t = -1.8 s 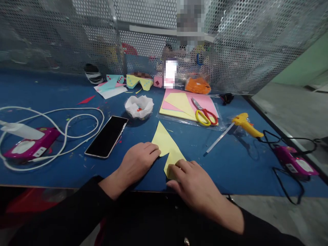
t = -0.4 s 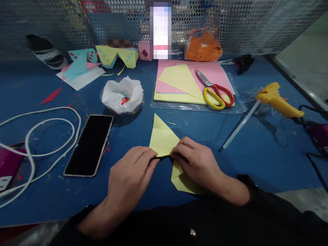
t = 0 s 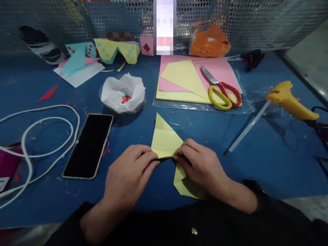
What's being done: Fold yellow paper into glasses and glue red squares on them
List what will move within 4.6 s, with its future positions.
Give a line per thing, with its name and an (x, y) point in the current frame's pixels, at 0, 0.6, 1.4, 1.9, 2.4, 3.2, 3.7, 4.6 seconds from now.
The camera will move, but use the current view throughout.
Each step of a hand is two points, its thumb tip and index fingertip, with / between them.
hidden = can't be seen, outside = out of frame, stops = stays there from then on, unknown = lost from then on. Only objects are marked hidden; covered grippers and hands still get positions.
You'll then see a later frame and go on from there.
left hand: (156, 160)/(158, 159) (156, 156)/(157, 158) (157, 151)/(155, 157) (165, 169)/(173, 157) (165, 173)/(173, 158) (160, 184)/(161, 156) (166, 185)/(163, 152) (166, 154)/(164, 158)
right hand: (176, 154)/(176, 157) (176, 153)/(176, 157) (177, 153)/(179, 157) (177, 153)/(178, 157) (185, 184)/(176, 157) (178, 192)/(174, 159) (179, 190)/(174, 159) (181, 145)/(181, 134)

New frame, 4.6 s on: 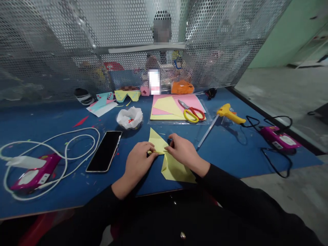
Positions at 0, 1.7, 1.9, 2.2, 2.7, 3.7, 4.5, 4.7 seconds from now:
folded yellow paper glasses: (167, 154) (159, 148) (171, 155) (171, 147) (164, 144) (163, 146) stops
yellow hot glue gun: (228, 113) (234, 105) (245, 98) (197, 130) (183, 149) stops
left hand: (156, 152)/(155, 155) (160, 159)/(160, 160) (156, 156)/(159, 157) (159, 143)/(161, 144) (157, 139)/(159, 139) stops
right hand: (167, 147)/(168, 140) (232, 111)/(237, 107) (234, 105)/(232, 105) (192, 137)/(186, 134) (177, 154)/(175, 149) (178, 155)/(177, 153) stops

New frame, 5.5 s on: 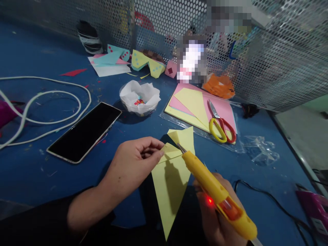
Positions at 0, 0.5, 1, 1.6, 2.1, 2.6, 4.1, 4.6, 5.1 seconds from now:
yellow hot glue gun: (218, 193) (217, 178) (207, 174) (202, 175) (201, 175) (202, 176) (201, 175) (203, 177) (204, 175)
left hand: (168, 151)/(168, 151) (158, 156)/(165, 158) (159, 171)/(166, 163) (154, 182)/(167, 167) (154, 186)/(167, 172) (150, 189)/(171, 168) (161, 194)/(176, 177) (156, 193)/(173, 173) (156, 191)/(175, 171)
right hand: (201, 190)/(197, 186) (204, 182)/(198, 178) (200, 181)/(195, 181) (197, 183)/(192, 181) (196, 182)/(192, 182) (198, 183)/(193, 182) stops

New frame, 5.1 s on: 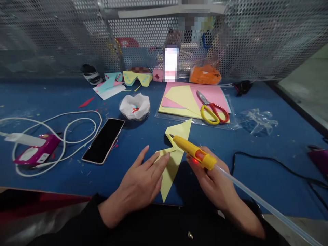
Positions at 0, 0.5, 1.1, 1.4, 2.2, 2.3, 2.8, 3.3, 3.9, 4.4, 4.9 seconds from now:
folded yellow paper glasses: (173, 154) (175, 154) (172, 155) (172, 155) (170, 141) (168, 144) (171, 152) stops
yellow hot glue gun: (194, 152) (194, 152) (198, 150) (201, 149) (254, 155) (259, 150) (199, 152) (191, 149) stops
left hand: (160, 173)/(171, 154) (165, 172)/(174, 150) (163, 162)/(167, 149) (173, 138)/(164, 143) (167, 132)/(167, 137) (168, 136)/(168, 142) (171, 141)/(172, 143) stops
right hand: (189, 158)/(188, 160) (189, 158)/(188, 158) (192, 155)/(189, 155) (193, 154)/(190, 154) (227, 157)/(213, 155) (229, 156)/(215, 156) (198, 161)/(196, 159) (194, 160)/(195, 162) stops

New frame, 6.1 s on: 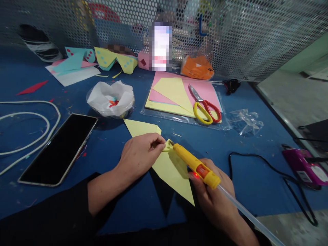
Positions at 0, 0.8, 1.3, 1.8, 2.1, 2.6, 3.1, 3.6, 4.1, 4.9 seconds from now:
yellow hot glue gun: (196, 166) (207, 161) (268, 115) (251, 112) (262, 119) stops
left hand: (161, 145)/(163, 148) (162, 145)/(162, 148) (161, 146)/(162, 147) (159, 148)/(163, 150) (159, 149)/(164, 152) (157, 162)/(167, 159) (158, 170)/(172, 159) (164, 177)/(173, 162) (160, 176)/(169, 157) (158, 175)/(167, 156)
right hand: (192, 170)/(192, 172) (199, 167)/(196, 167) (259, 128)/(259, 121) (257, 122)/(253, 118) (252, 134)/(256, 115) (187, 169)/(174, 152) (188, 171)/(174, 155) (189, 170)/(175, 155) (189, 170)/(176, 154) (194, 177)/(179, 158)

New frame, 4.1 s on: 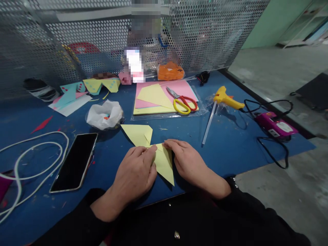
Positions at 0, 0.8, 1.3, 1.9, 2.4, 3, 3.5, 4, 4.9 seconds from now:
folded yellow paper glasses: (155, 149) (151, 149) stops
left hand: (154, 162)/(158, 148) (152, 163)/(157, 147) (147, 155)/(153, 139) (146, 152)/(151, 138) (146, 153)/(151, 140) (145, 153)/(151, 140) (146, 153)/(152, 140) (147, 153)/(152, 140) (156, 149)/(152, 139)
right hand: (176, 153)/(163, 144) (180, 157)/(164, 146) (168, 161)/(159, 151) (169, 163)/(159, 151) (169, 163)/(158, 152) (168, 164)/(157, 153) (179, 158)/(164, 147) (168, 161)/(158, 152) (169, 162)/(160, 153)

